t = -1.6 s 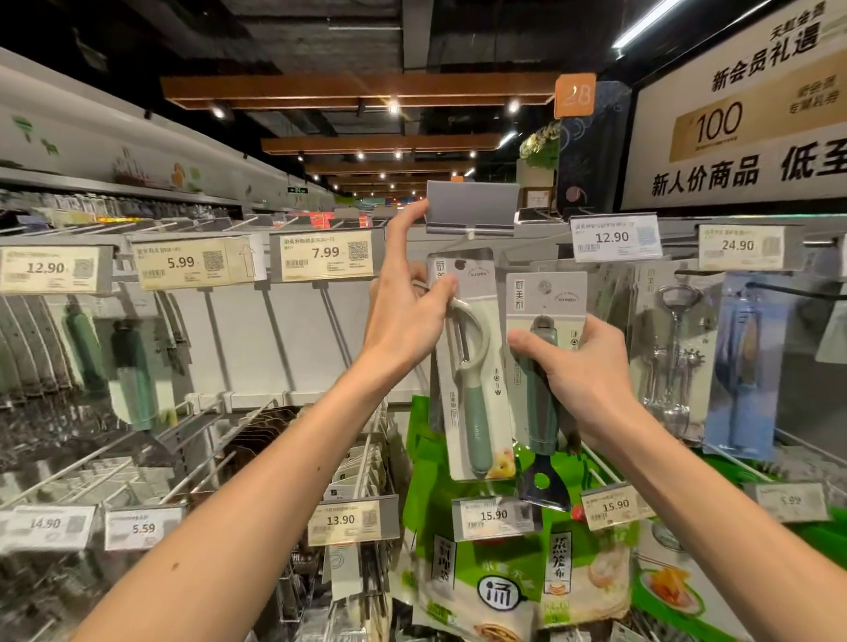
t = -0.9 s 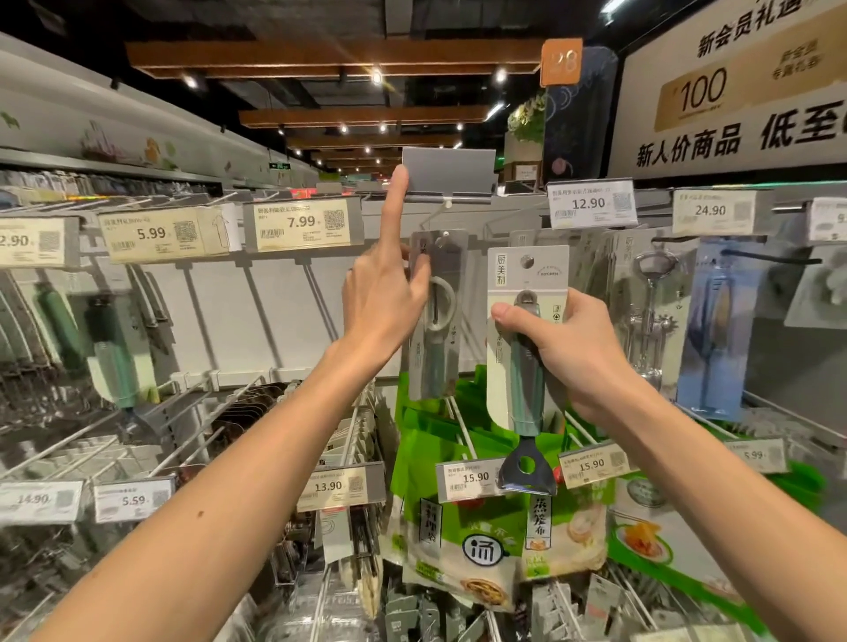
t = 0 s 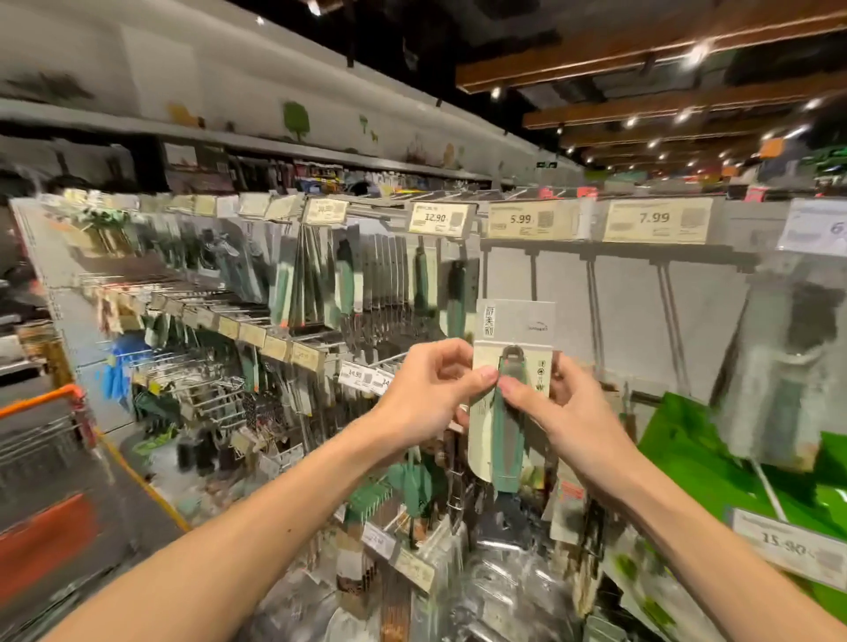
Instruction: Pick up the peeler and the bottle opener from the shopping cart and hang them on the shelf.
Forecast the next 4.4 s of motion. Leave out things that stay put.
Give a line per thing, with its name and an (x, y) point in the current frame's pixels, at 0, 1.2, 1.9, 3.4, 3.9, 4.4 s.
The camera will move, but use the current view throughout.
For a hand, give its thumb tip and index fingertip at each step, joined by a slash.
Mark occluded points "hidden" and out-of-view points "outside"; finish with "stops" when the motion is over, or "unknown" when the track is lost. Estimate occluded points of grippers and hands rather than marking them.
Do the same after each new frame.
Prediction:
green-handled tool with dark flat blade on card: (508, 417) (434, 336) (446, 319) hidden hidden hidden
yellowish 12.90 price tag holder: (441, 218) (432, 204) (449, 184) hidden hidden hidden
left hand: (492, 373)/(492, 379) (421, 257)/(421, 206) (439, 257)/(423, 183) outside outside (19, 589)/(24, 587)
right hand: (499, 380)/(505, 353) (433, 299)/(437, 290) (443, 272)/(450, 272) outside outside (66, 591)/(67, 599)

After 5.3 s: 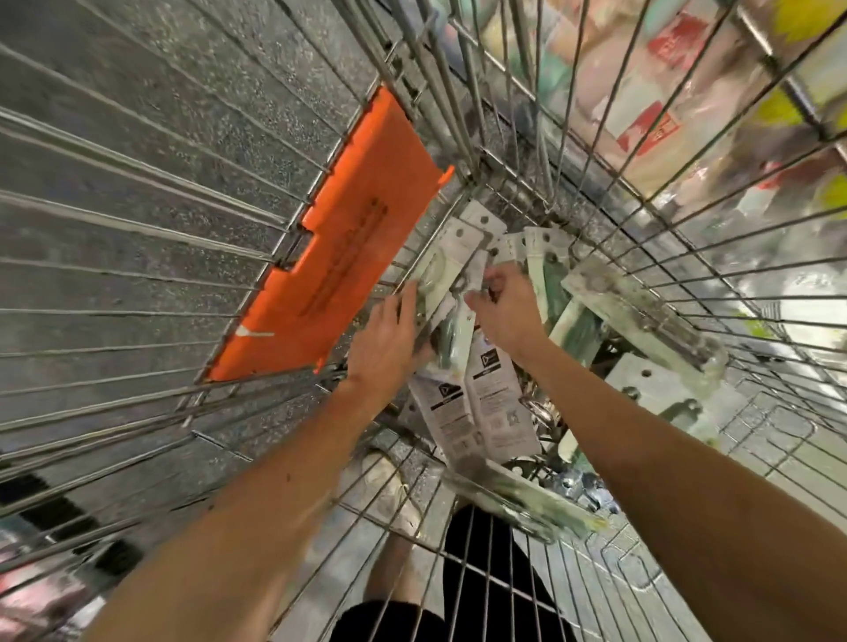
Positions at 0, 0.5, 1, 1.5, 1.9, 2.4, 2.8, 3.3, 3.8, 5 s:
green-handled loop peeler on card: (434, 275) (433, 274) (463, 297) (448, 274) (488, 303) hidden hidden hidden hidden hidden
green bottle opener on card: (454, 331) (458, 325) (487, 340) (503, 316) (490, 465) hidden hidden hidden hidden hidden
left hand: (427, 351)/(407, 286) (422, 312)/(411, 262) (476, 370)/(439, 319) (495, 335)/(436, 278) (526, 432)/(489, 321) unknown
right hand: (464, 290)/(479, 278) (488, 279)/(494, 281) (509, 294)/(515, 294) (534, 280)/(534, 285) (602, 414)/(573, 431) unknown

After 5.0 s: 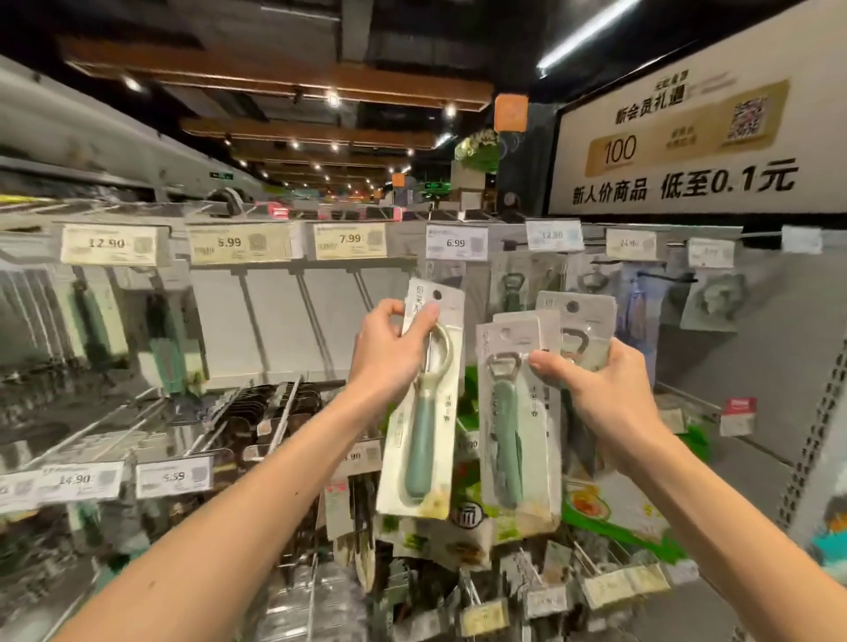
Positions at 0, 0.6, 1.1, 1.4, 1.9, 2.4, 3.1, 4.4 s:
green-handled loop peeler on card: (423, 400) (445, 347) (447, 328) (448, 320) (617, 310) stops
green bottle opener on card: (513, 417) (516, 367) (506, 356) (504, 362) (517, 371) (505, 371) (518, 356) (539, 319)
green bottle opener on card: hidden hidden hidden hidden (547, 366) (542, 367) (573, 338) (600, 341)
green bottle opener on card: (577, 371) (571, 334) (559, 332) (558, 335) (572, 347) (569, 363) (616, 328) (643, 329)
6.99 price tag holder: (457, 242) (462, 226) (457, 207) (457, 207) (456, 245) stops
white 12.90 price tag holder: (555, 234) (555, 234) (555, 234) (555, 234) (555, 234) (555, 234) (555, 234) (543, 204)
left hand: (435, 298)/(428, 310) (457, 279)/(451, 220) (452, 276)/(426, 208) (451, 282)/(424, 206) (533, 319)/(497, 307) (532, 325)/(504, 297) (538, 306)/(522, 272) (548, 261)/(534, 201)
right hand: (527, 355)/(540, 340) (528, 313)/(543, 305) (519, 308)/(531, 297) (518, 311)/(530, 300) (533, 323)/(538, 312) (549, 331)/(541, 323) (584, 306)/(593, 291) (613, 310)/(616, 292)

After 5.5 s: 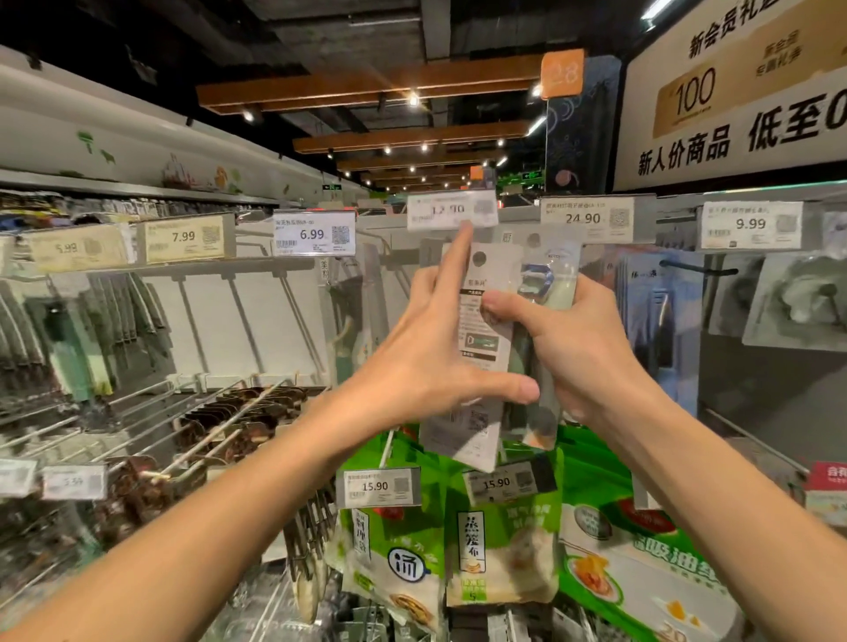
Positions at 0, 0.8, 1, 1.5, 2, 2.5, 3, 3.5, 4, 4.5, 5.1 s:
green bottle opener on card: (479, 351) (424, 397) (417, 376) (433, 322) (445, 318) hidden hidden hidden hidden hidden hidden
green bottle opener on card: (540, 344) (538, 349) (542, 351) (537, 355) (527, 363) (489, 339) (454, 325) (450, 313) (415, 365) hidden hidden
white 12.90 price tag holder: (451, 209) (453, 215) (453, 215) (450, 170) (446, 169) (449, 170) (450, 173) (454, 212) hidden hidden hidden
left hand: (543, 384)/(469, 215) (439, 310)/(454, 318) (453, 288)/(437, 241) (452, 242)/(428, 168) (450, 259)/(426, 178) (455, 260)/(420, 175) (441, 274)/(404, 182) (443, 328)/(422, 303) (293, 572)/(238, 610) unknown
right hand: (484, 299)/(495, 271) (515, 291)/(509, 285) (524, 288)/(512, 290) (516, 293)/(501, 295) (510, 299)/(494, 299) (482, 284)/(468, 282) (450, 287)/(466, 281) (452, 331)/(483, 284) (313, 641)/(328, 628) unknown

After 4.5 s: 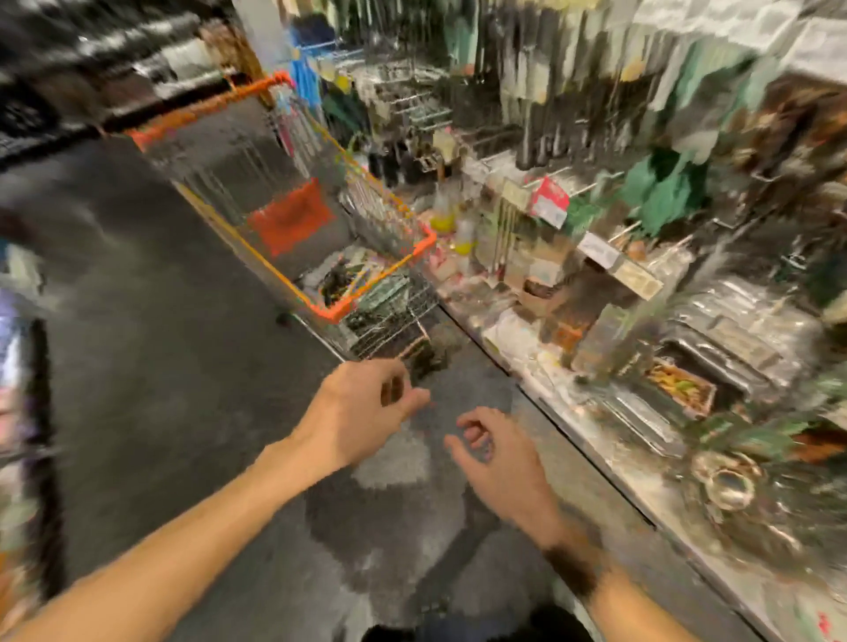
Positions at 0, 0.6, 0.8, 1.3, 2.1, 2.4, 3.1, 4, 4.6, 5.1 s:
green Y-shaped peeler on card: hidden (323, 274) (323, 274) (323, 274) (323, 293) (326, 291) (305, 246) (234, 85) (293, 20) outside
green bottle opener on card: hidden hidden hidden hidden hidden hidden (299, 217) (228, 42) outside outside
green-handled utensil with metal head on card: hidden hidden hidden hidden (358, 262) (358, 264) (326, 239) (260, 98) (309, 2) outside
left hand: (425, 391)/(399, 406) (289, 274)/(290, 277) (286, 243)/(288, 246) (305, 245)/(305, 248) (340, 269)/(329, 257) (334, 264)/(320, 262) (308, 225)/(311, 214) (226, 60)/(237, 46) outside outside
right hand: (444, 440)/(453, 434) (312, 286)/(315, 290) (307, 261)/(311, 266) (331, 256)/(332, 264) (351, 258)/(365, 264) (347, 264)/(368, 265) (305, 237)/(329, 243) (243, 93)/(270, 96) outside outside

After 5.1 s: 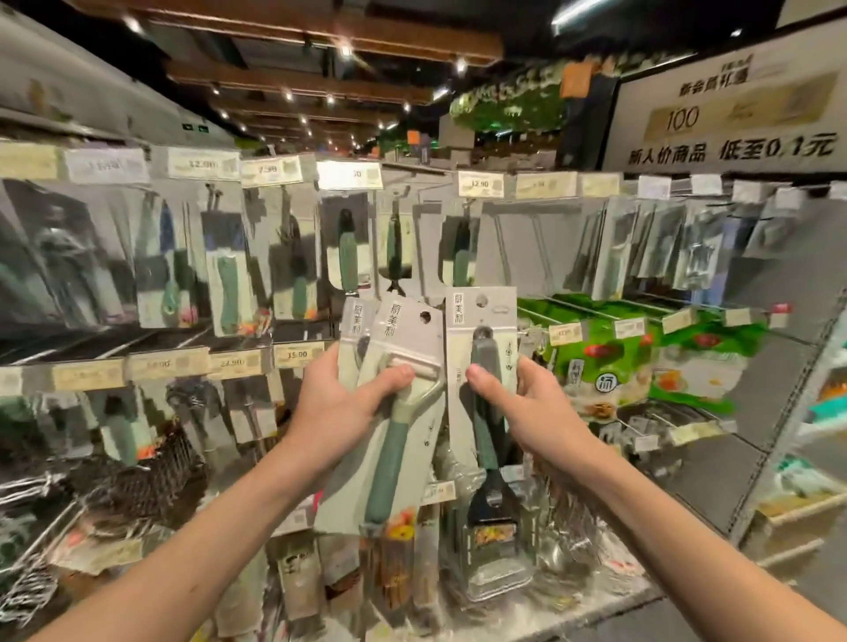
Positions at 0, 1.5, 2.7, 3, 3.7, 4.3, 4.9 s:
green Y-shaped peeler on card: (393, 421) (357, 278) (559, 295) (615, 279) (612, 261) (588, 249) (589, 236)
green bottle opener on card: (355, 357) (329, 244) (520, 276) (564, 281) (584, 259) (580, 230) (568, 234)
green-handled utensil with metal head on card: (484, 404) (404, 257) (399, 247) (399, 247) (399, 247) (399, 247) hidden
7.99 price tag holder: (601, 184) (601, 184) (601, 184) (601, 184) (601, 184) (608, 160) (608, 162)
left hand: (409, 368)/(394, 349) (367, 242)/(352, 238) (540, 235)/(536, 262) (571, 243)/(571, 241) (604, 204)/(602, 202) (606, 186)/(603, 177) (596, 186)/(596, 189)
right hand: (472, 368)/(472, 368) (400, 230)/(407, 245) (566, 267)/(566, 257) (622, 250)/(619, 242) (615, 226)/(611, 219) (592, 215)/(589, 207) (592, 230)/(598, 213)

